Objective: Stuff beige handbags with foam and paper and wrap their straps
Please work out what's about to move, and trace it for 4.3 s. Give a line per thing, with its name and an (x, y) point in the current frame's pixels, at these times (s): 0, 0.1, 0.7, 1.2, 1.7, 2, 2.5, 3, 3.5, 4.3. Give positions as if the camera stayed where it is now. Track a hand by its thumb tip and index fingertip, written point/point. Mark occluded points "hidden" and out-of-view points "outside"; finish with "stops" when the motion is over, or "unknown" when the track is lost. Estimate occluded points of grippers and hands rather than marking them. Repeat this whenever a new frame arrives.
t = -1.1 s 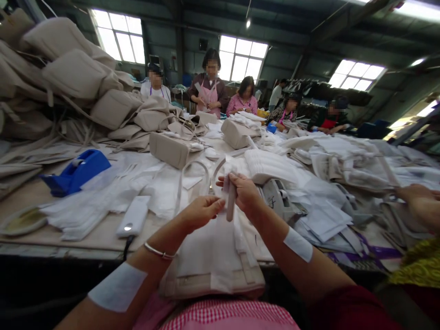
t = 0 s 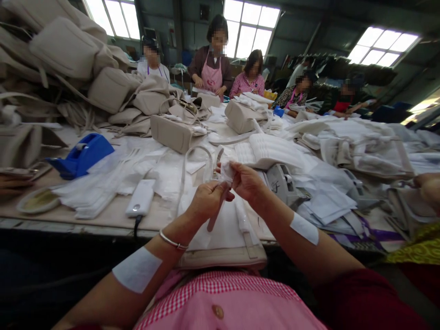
beige handbag with white foam sheet: (220, 234) (220, 235) (224, 235) (216, 229) (216, 231) (220, 231) (216, 232) (220, 236) (226, 241) (224, 240)
translucent white strap sleeve: (225, 172) (225, 172) (228, 167) (233, 171) (273, 195) (262, 182) (208, 168) (202, 169) (207, 181) (210, 188)
left hand: (227, 183)/(231, 192) (227, 181)/(231, 190) (230, 178)/(234, 187) (220, 141)/(237, 155) (213, 136)/(216, 134) (212, 147)/(231, 155) (207, 164)/(211, 163) (219, 199)/(219, 198) (221, 215)/(226, 219) (228, 220)/(225, 224)
right hand: (229, 164)/(224, 167) (229, 164)/(225, 166) (231, 165)/(227, 171) (236, 196)/(232, 205) (347, 269)/(339, 296) (283, 227)/(273, 237) (233, 239)/(238, 251) (235, 209)/(231, 208) (228, 206)/(227, 215) (224, 215)/(224, 216)

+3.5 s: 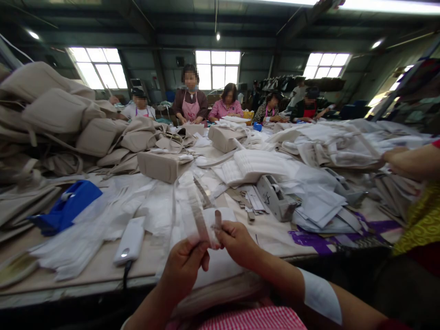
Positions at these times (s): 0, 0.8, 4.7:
beige handbag with white foam sheet: (217, 270) (216, 269) (200, 237)
translucent white strap sleeve: (191, 209) (196, 216) (209, 224)
left hand: (208, 243)/(215, 246) (217, 246)/(216, 251) (219, 246)/(220, 246)
right hand: (216, 231)/(216, 241) (213, 241)/(215, 242) (215, 235)/(223, 237)

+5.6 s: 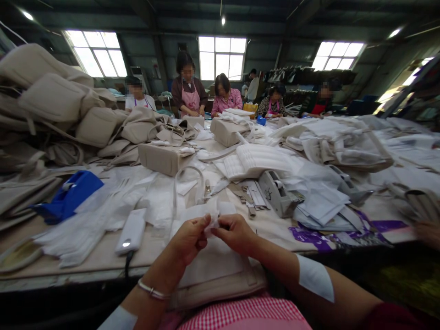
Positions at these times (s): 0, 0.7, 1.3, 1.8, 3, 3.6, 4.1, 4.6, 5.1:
beige handbag with white foam sheet: (214, 264) (214, 255) (220, 251) (221, 256) (203, 256) (195, 254) (201, 256) (201, 252) (201, 252)
translucent white strap sleeve: (212, 222) (211, 208) (217, 209) (218, 212) (219, 218) (222, 226) stops
flat beige strip: hidden hidden hidden hidden hidden hidden hidden (245, 197) (243, 210)
left hand: (211, 217)/(212, 227) (214, 208)/(212, 216) (224, 211)/(220, 216) (221, 212)/(225, 216) (220, 226)/(226, 241) (227, 240)/(229, 247) (229, 243)/(231, 243) (226, 242)/(226, 249) (224, 240)/(225, 249)
right hand: (213, 232)/(220, 237) (211, 213)/(217, 216) (217, 203)/(223, 207) (218, 205)/(222, 211) (219, 232)/(225, 239) (233, 240)/(233, 238) (221, 230)/(222, 218) (246, 198)/(242, 193) (254, 222)/(251, 221)

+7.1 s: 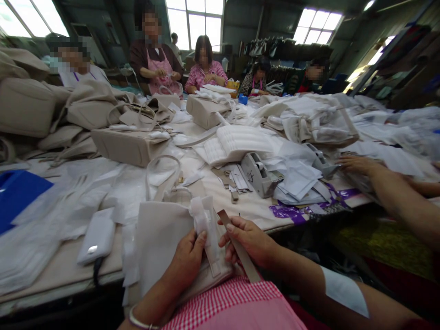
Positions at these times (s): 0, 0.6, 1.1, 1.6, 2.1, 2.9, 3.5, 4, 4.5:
translucent white strap sleeve: (203, 225) (197, 223) (199, 219) (195, 222) (194, 222) (195, 223) (193, 229) stops
flat beige strip: (239, 246) (221, 222) (213, 225) (183, 234) (185, 236) (215, 233) (191, 243) hidden hidden
left hand: (207, 232)/(210, 233) (202, 233)/(208, 232) (205, 233)/(210, 230) (201, 236)/(207, 237) (205, 236)/(203, 234) (204, 234)/(205, 254) (201, 240)/(206, 246) (203, 239)/(208, 246) (205, 238)/(206, 248)
right hand: (226, 228)/(221, 228) (230, 222)/(234, 229) (218, 227)/(207, 233) (202, 236)/(198, 233) (199, 233)/(197, 230) (226, 250)/(210, 230) (189, 240)/(192, 244) (185, 250)/(190, 247) (194, 237)/(196, 240)

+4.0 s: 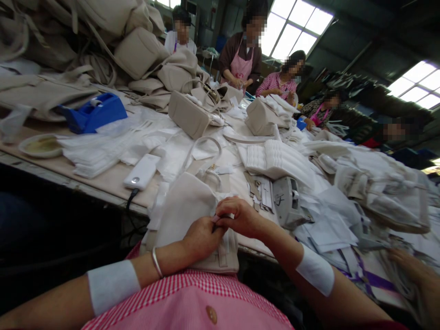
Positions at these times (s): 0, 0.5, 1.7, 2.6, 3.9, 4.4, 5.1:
piece of clear tape: hidden hidden hidden (312, 199) (266, 233) (224, 221) (224, 221)
right hand: (215, 224)/(217, 224) (220, 218)/(221, 222) (230, 228)/(222, 223) (316, 198)/(312, 196) (276, 226)/(276, 232) (227, 223)/(229, 232) (228, 225)/(229, 232)

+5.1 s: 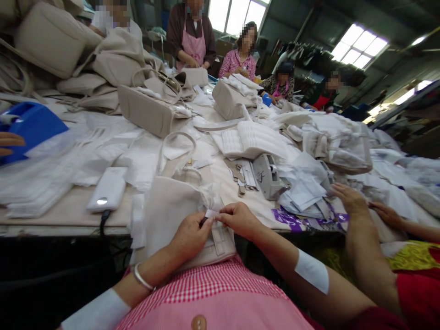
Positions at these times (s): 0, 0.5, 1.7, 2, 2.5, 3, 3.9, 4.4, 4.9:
beige handbag with white foam sheet: (187, 225) (191, 226) (189, 231) (186, 237) (177, 240) (180, 227) (162, 251) (175, 252) (181, 247)
translucent white strap sleeve: (210, 202) (211, 201) (206, 208) (199, 215) stops
translucent white strap sleeve: (138, 222) (138, 222) (138, 222) (138, 222) (142, 210) (144, 213) (167, 191) (182, 153) (187, 146)
left hand: (214, 218)/(215, 226) (212, 216)/(214, 226) (202, 207)/(206, 210) (185, 220)/(185, 215) (138, 215)/(137, 205) (146, 180)/(150, 185) (134, 158)/(161, 175) (180, 182)/(180, 202) (185, 169)/(186, 183)
right hand: (217, 217)/(220, 223) (220, 215)/(220, 216) (213, 210)/(210, 210) (212, 208)/(213, 197) (169, 186)/(163, 189) (161, 168)/(161, 171) (173, 108)/(181, 120) (191, 120)/(195, 128) (188, 157)/(193, 165)

